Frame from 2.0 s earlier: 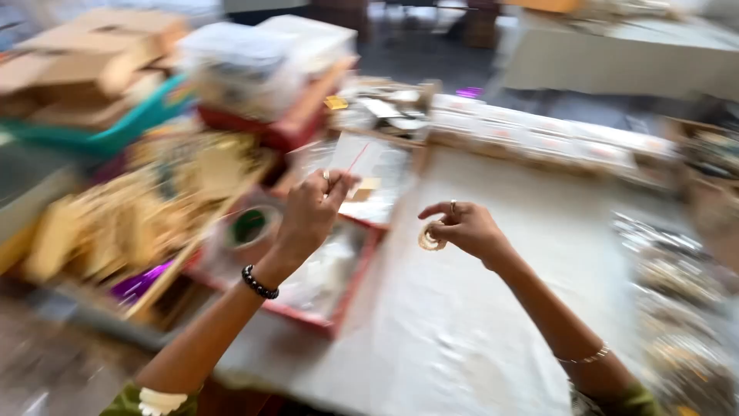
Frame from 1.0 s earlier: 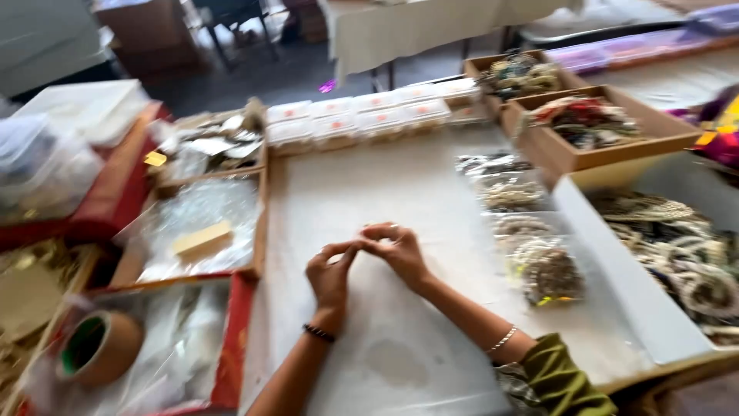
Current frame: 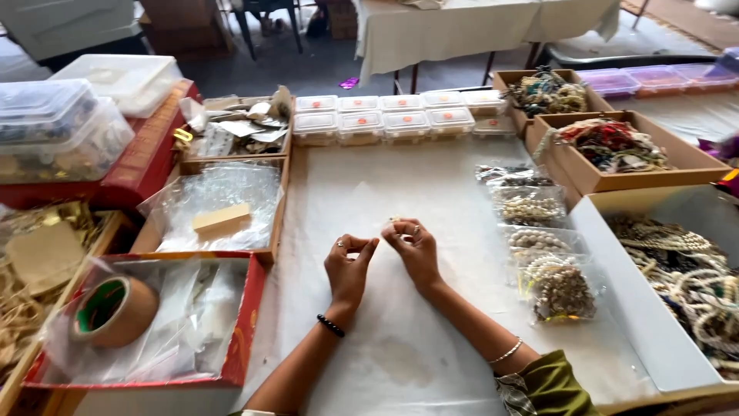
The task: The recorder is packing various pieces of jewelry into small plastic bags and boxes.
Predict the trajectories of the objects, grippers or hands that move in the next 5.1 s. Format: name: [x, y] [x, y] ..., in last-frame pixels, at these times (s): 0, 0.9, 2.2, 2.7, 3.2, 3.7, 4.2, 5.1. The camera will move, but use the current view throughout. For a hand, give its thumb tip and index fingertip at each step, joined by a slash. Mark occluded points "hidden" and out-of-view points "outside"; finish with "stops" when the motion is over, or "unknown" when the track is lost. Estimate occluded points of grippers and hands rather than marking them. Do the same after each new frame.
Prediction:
small clear zip bag: [381, 239] [397, 246] [386, 249] [368, 246] [374, 246] [365, 248] [364, 250] [378, 236]
coiled cream bead necklace: hidden [406, 223] hidden [390, 211] [378, 233] [377, 231] [379, 238] [383, 249]
left hand: [374, 240]/[367, 248] [403, 263]/[394, 267] [398, 264]/[388, 228] [393, 254]/[361, 219] [395, 256]/[364, 225] [393, 256]/[360, 223] [388, 255]/[361, 223] [372, 242]/[372, 237]
right hand: [385, 234]/[385, 233] [383, 236]/[404, 202] [377, 259]/[370, 218] [392, 207]/[382, 195] [383, 224]/[377, 215] [378, 225]/[373, 210] [373, 235]/[367, 224] [397, 237]/[400, 210]

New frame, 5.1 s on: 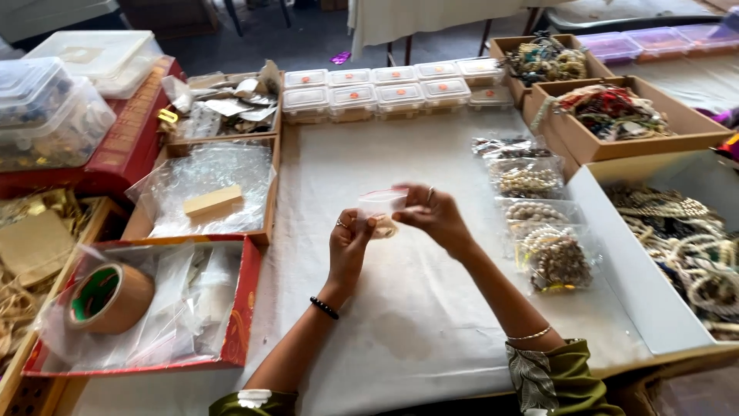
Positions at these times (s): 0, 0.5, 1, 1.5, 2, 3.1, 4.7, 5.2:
small clear zip bag: [379, 214] [379, 216] [382, 228] [386, 224] [382, 217] [400, 197] [383, 221] [401, 198]
coiled cream bead necklace: [383, 226] [381, 225] [383, 232] [388, 226] [382, 219] [401, 199] [385, 222] [404, 200]
right hand: [398, 215]/[399, 187] [402, 216]/[397, 211] [406, 219]/[399, 216] [405, 215]/[400, 218] [399, 219]/[394, 194] [420, 189]/[414, 186] [400, 208]/[391, 210] [424, 195]/[418, 190]

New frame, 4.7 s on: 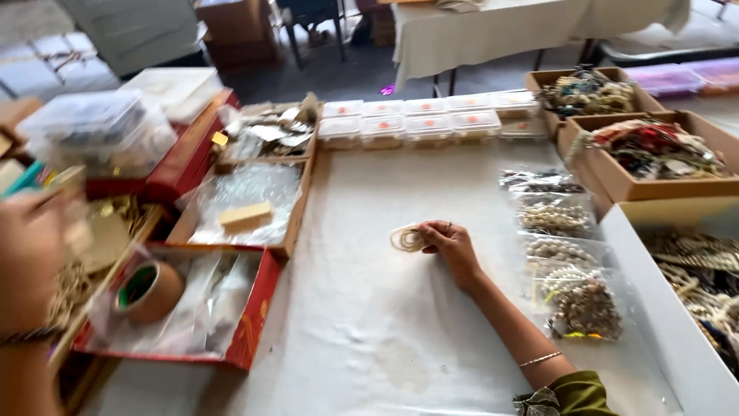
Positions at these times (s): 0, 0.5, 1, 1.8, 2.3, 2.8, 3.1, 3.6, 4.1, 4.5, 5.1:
small clear zip bag: [408, 238] [427, 218] [428, 201] [403, 244] hidden hidden hidden hidden hidden hidden hidden
coiled cream bead necklace: [410, 239] [429, 220] [431, 205] hidden hidden hidden hidden hidden hidden hidden hidden
beige drawstring cloth pouch: hidden [376, 230] [377, 218] [371, 225] [356, 229] [350, 226] [339, 233] [338, 239] [351, 226] stops
right hand: [424, 227]/[417, 229] [448, 216]/[443, 212] [449, 212]/[448, 212] [420, 242]/[419, 245] [396, 249]/[399, 243] [394, 261]/[385, 246] [372, 277]/[381, 255] [382, 285]/[379, 245] [365, 293]/[375, 264] [364, 277]/[377, 270] [361, 276]/[363, 248]

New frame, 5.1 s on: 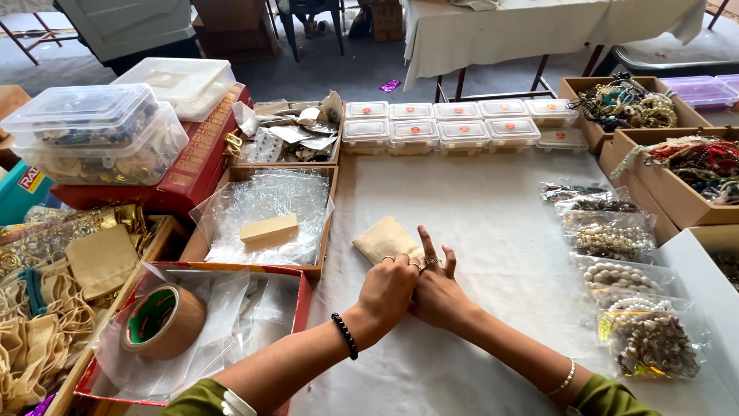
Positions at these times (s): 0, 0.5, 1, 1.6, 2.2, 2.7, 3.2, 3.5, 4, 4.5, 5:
beige drawstring cloth pouch: [388, 243] [383, 235] [395, 250] [449, 240] [476, 240] [477, 248] [471, 251] [475, 242] [479, 247] [467, 263] [467, 263]
left hand: [403, 288]/[409, 269] [404, 270]/[404, 260] [420, 301]/[411, 276] [435, 230]/[434, 216] [424, 274]/[429, 274] [434, 278]/[430, 275] [445, 258]/[441, 254] [475, 262]/[472, 248] [471, 282]/[481, 267] [469, 282]/[465, 277] [461, 291]/[454, 282]
right hand: [401, 300]/[401, 268] [399, 285]/[393, 253] [434, 296]/[432, 274] [474, 218]/[472, 212] [518, 248]/[512, 242] [518, 262]/[516, 255] [499, 258]/[497, 256] [481, 263]/[485, 251] [491, 286]/[489, 267] [485, 276]/[490, 269] [499, 292]/[492, 283]

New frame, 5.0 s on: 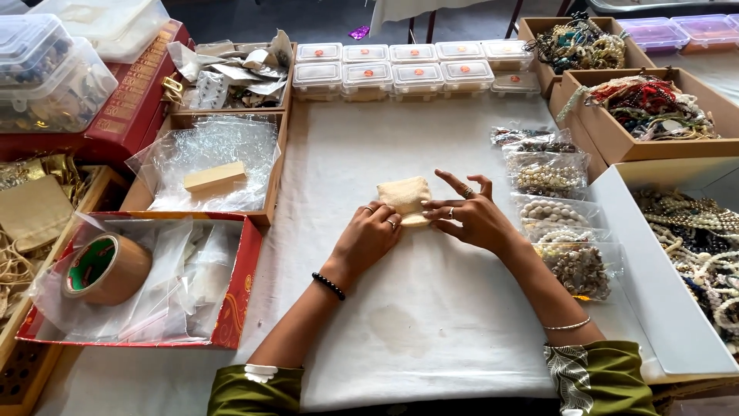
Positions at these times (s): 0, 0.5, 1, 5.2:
beige drawstring cloth pouch: [405, 200] [398, 216] [414, 214] [423, 202]
left hand: [399, 227]/[394, 219] [374, 205]/[374, 204] [395, 226]/[408, 208] unknown
right hand: [433, 225]/[427, 217] [420, 204]/[417, 205] [424, 202]/[433, 195] [445, 213]/[436, 197]

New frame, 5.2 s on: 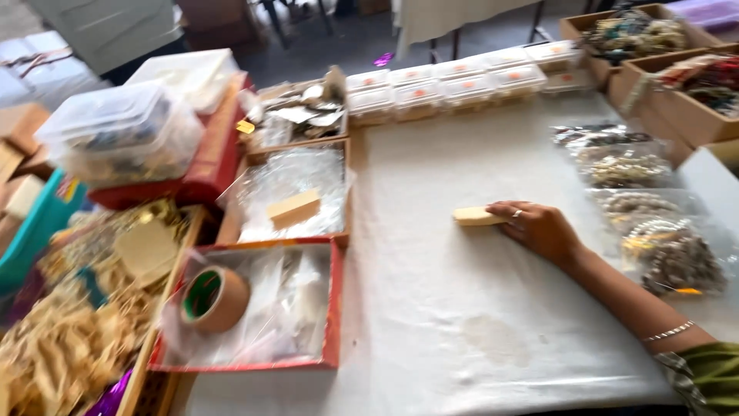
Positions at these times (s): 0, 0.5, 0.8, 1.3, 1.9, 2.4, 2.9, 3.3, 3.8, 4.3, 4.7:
beige drawstring cloth pouch: [478, 216] [466, 225] [473, 224] [520, 187] [516, 212] [477, 238] [480, 239] [485, 242] [482, 240] [474, 232] hidden
small clear hinged plastic box with red sticker: hidden hidden hidden [482, 239] [468, 234] [479, 250] [489, 260] [493, 265] [493, 261] [476, 232] [477, 234]
right hand: [501, 225]/[490, 210] [488, 234]/[476, 217] [494, 231]/[482, 215] [541, 193]/[513, 185] [537, 210]/[510, 197] [496, 231]/[487, 216] [493, 231]/[488, 219] [495, 220]/[486, 223] [525, 229]/[493, 237] [499, 235]/[497, 202] [487, 254]/[477, 214]

